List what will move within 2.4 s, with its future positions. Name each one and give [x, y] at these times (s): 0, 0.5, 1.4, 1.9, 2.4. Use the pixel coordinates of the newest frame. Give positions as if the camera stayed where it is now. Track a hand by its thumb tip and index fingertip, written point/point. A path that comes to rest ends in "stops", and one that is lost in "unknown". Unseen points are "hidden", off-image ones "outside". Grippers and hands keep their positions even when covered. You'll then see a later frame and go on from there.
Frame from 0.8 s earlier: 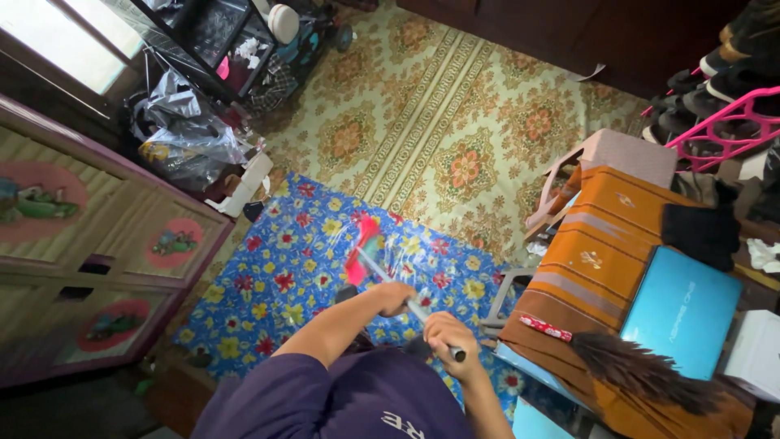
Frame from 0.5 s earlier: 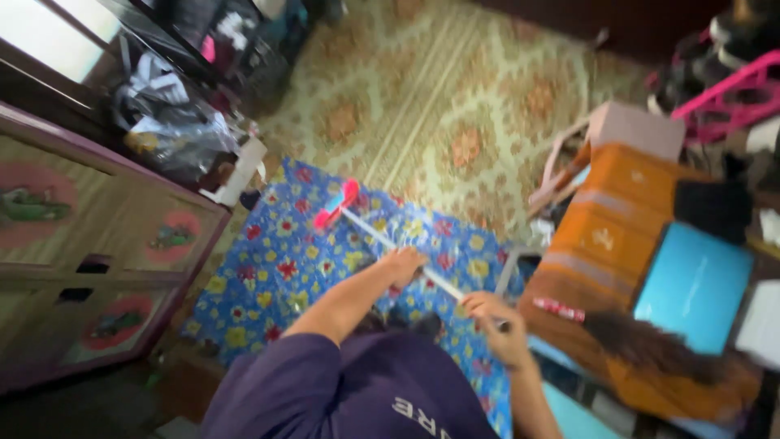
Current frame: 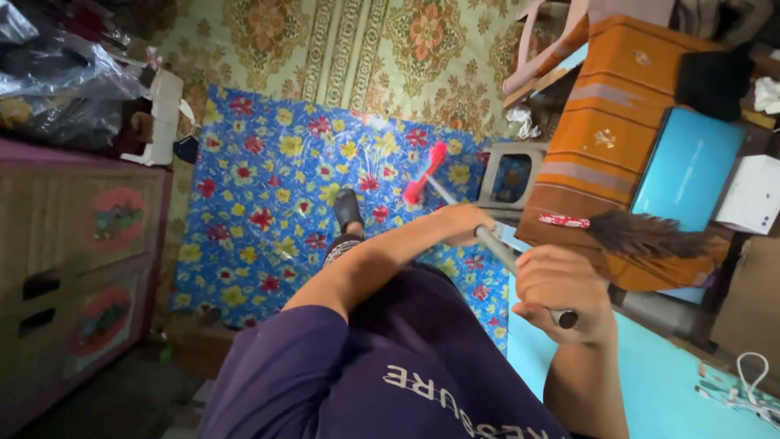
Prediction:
red-headed broom with silver handle: [447, 198] [254, 154] [337, 140] [329, 125] [512, 124]
left hand: [486, 239]/[486, 236] [330, 185]/[329, 181] [411, 176]/[411, 175] [397, 155]/[396, 153] [529, 172]/[532, 166]
right hand: [528, 307]/[540, 306] [375, 203]/[381, 213] [442, 190]/[443, 200] [494, 156]/[493, 164] [653, 200]/[648, 196]

